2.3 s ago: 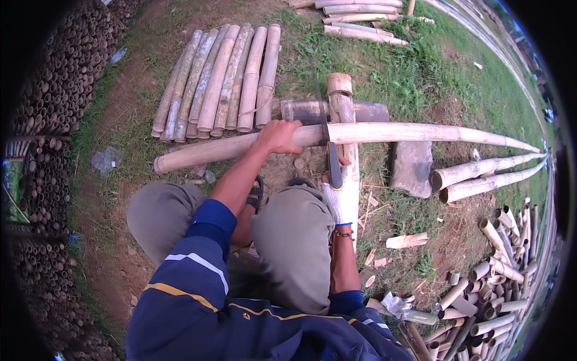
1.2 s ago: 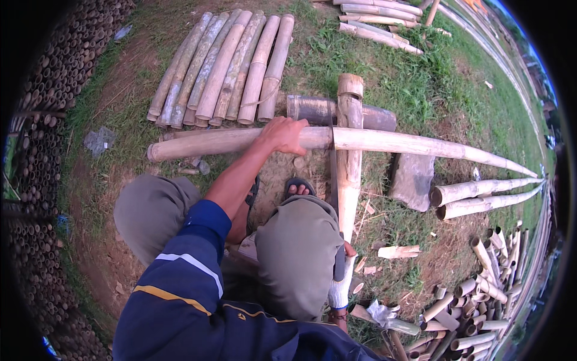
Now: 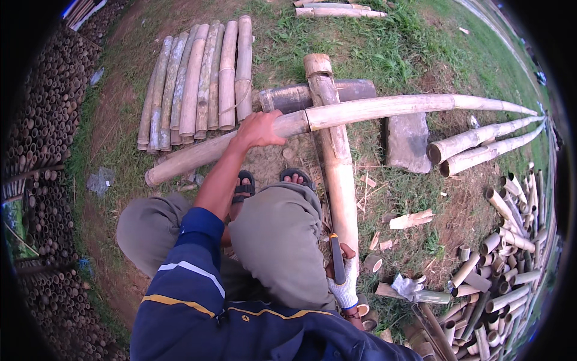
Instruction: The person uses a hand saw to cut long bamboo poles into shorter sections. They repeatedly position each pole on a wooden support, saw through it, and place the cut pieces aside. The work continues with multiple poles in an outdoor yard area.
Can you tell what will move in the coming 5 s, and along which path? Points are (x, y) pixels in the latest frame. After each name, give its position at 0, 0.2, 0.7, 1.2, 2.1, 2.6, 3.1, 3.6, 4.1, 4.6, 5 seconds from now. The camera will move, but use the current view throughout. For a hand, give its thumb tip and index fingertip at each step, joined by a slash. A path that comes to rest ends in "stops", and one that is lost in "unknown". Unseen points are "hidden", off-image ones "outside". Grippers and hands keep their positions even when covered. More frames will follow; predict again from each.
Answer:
hand saw with yellow and black handle: (326, 203) (316, 147) (324, 206) (318, 185) (318, 173) (322, 199) (321, 181) (308, 138) (312, 139) (318, 184) (307, 142)
left hand: (282, 143)/(278, 117) (285, 140)/(280, 114) (282, 141)/(277, 116) (281, 142)/(277, 118) (280, 143)/(276, 117) (280, 143)/(276, 119) (279, 143)/(276, 118) (281, 143)/(277, 118) (283, 142)/(279, 117) (280, 143)/(276, 118) (269, 135)/(261, 109)
right hand: (328, 260)/(339, 240) (315, 186)/(325, 163) (323, 252)/(331, 232) (319, 231)/(330, 210) (318, 221)/(330, 199) (324, 260)/(337, 240) (320, 233)/(334, 211) (306, 188)/(321, 165) (310, 186)/(322, 161) (320, 238)/(332, 216) (312, 194)/(321, 170)

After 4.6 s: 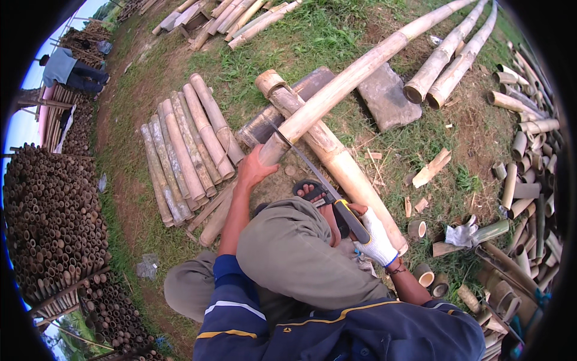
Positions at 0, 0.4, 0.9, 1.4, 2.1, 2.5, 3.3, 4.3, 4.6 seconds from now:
hand saw with yellow and black handle: (325, 185) (298, 154) (290, 151) (294, 151) (292, 147) (286, 145) (290, 141) (285, 143) (305, 164)
short bamboo section: (231, 197) (228, 188) (213, 168) (230, 165) (235, 182) (232, 183) (177, 159) (169, 152) (166, 150)
left hand: (278, 166)/(265, 146) (265, 164)/(249, 146) (232, 145)/(206, 129) (241, 157)/(223, 132) (233, 223)/(214, 210) (234, 230)/(226, 227) (202, 201)/(184, 212) (208, 187)/(186, 191) (197, 169)/(182, 160)
right hand: (350, 232)/(350, 206) (326, 196)/(323, 171) (326, 210)/(322, 190) (327, 210)/(321, 196) (340, 211)/(334, 195) (340, 205)/(334, 189) (341, 198)/(336, 181) (334, 202)/(330, 185) (343, 207)/(340, 190)

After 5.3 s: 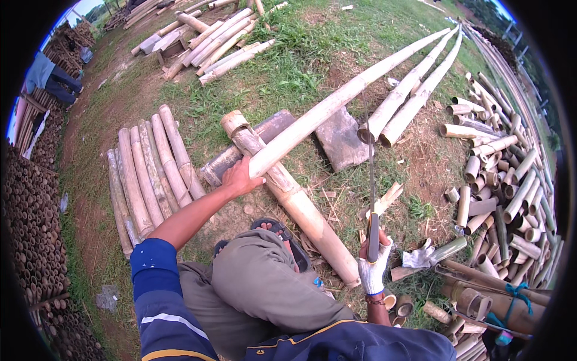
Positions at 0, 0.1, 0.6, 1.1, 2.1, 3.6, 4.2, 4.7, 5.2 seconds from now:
hand saw with yellow and black handle: (372, 194) (367, 183) (354, 174) (350, 171) (339, 178) (344, 176) (341, 173) (339, 181) (340, 179)
long bamboo pole: (338, 99) (340, 98) (351, 90) (327, 98) (316, 107) (305, 116) (305, 116) (305, 116) (317, 106)
thin bamboo measuring stick: (197, 220) (197, 220) (197, 220) (197, 220) (197, 220) (157, 239) (219, 159) (242, 157) (249, 156)
left hand: (262, 183)/(246, 159) (263, 182)/(247, 159) (243, 200)/(231, 179) (196, 240)/(189, 214) (179, 228)/(174, 218) (164, 259)/(151, 253) (217, 174)/(210, 160) (238, 178)/(227, 164) (240, 181)/(230, 164)
right hand: (363, 243)/(373, 232) (356, 246)/(364, 236) (326, 243)/(337, 220) (326, 246)/(336, 220) (322, 250)/(334, 222) (327, 243)/(339, 217) (328, 243)/(337, 216) (323, 247)/(334, 221) (322, 248)/(333, 222)

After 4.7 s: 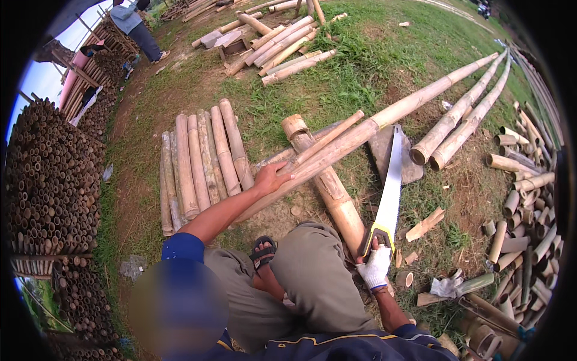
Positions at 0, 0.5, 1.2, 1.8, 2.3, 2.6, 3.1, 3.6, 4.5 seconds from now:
hand saw with yellow and black handle: (389, 199) (391, 197) (391, 195) (391, 199) (391, 196) (391, 203) (392, 199) (387, 197) (401, 202)
long bamboo pole: (370, 126) (380, 121) (358, 134) (364, 133) (358, 134) (348, 143) (331, 157) (350, 140) (356, 141)
thin bamboo measuring stick: (302, 158) (310, 158) (297, 168) (296, 154) (286, 159) (284, 163) (280, 170) (282, 159) (246, 173)
left hand: (295, 177)/(286, 162) (297, 180)/(290, 162) (290, 187)/(293, 164) (283, 190)/(279, 167) (267, 210)/(265, 182) (222, 239)/(226, 211) (208, 237)/(206, 218) (265, 169)/(267, 182) (285, 186)/(275, 170)
right hand: (361, 260)/(377, 236) (359, 261)/(376, 237) (365, 257)/(380, 237) (361, 259)/(378, 237) (363, 258)/(378, 236) (364, 259)/(378, 237) (369, 255)/(380, 235) (363, 254)/(374, 235) (381, 254)/(391, 241)

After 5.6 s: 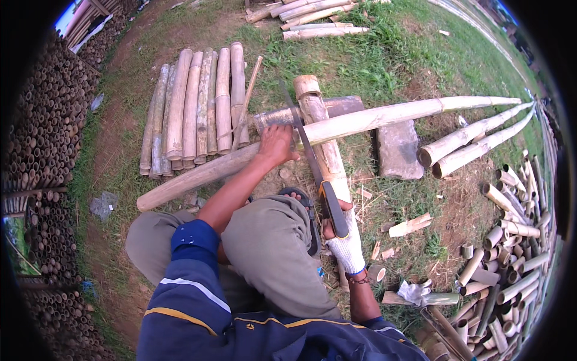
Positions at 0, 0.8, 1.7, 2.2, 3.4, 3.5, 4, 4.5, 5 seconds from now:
hand saw with yellow and black handle: (313, 162) (313, 163) (325, 181) (372, 195) (328, 202) (334, 197) (319, 190) (314, 182) (312, 184)
long bamboo pole: (352, 123) (345, 124) (350, 123) (378, 110) (390, 108) (401, 106) (396, 109) (401, 109) (396, 108)
left hand: (297, 160)/(289, 129) (233, 181)/(222, 154) (233, 178)/(224, 156) (307, 147)/(294, 117) (289, 152)/(277, 128) (302, 148)/(292, 122) (291, 153)/(282, 130) stops
right hand: (325, 224)/(331, 206) (325, 219)/(333, 195) (343, 253)/(353, 236) (367, 262)/(389, 244) (333, 253)/(351, 223) (330, 249)/(350, 218) (317, 239)/(331, 209) (311, 234)/(324, 204) (310, 236)/(323, 206)

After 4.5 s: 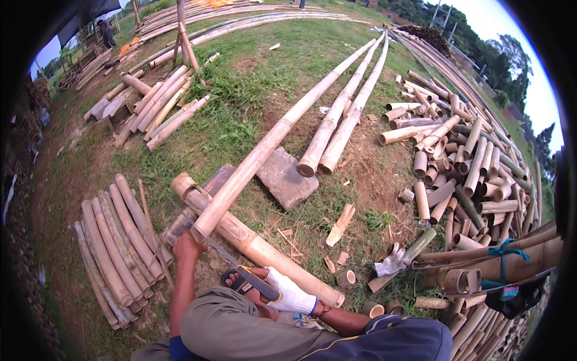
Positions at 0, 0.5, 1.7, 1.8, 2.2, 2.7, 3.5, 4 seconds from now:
hand saw with yellow and black handle: (230, 260) (230, 263) (234, 257) (227, 251) (224, 246) (222, 246) (203, 231) (209, 228)
long bamboo pole: (266, 146) (261, 150) (259, 155) (257, 156) (257, 157) (255, 158) (262, 157) (261, 153)
right hand: (258, 298)/(249, 270) (260, 299)/(250, 272) (266, 291)/(257, 265) (269, 290)/(259, 264) (270, 287)/(258, 260) (265, 279)/(253, 259) (231, 260)/(223, 237) (251, 257)/(241, 237)

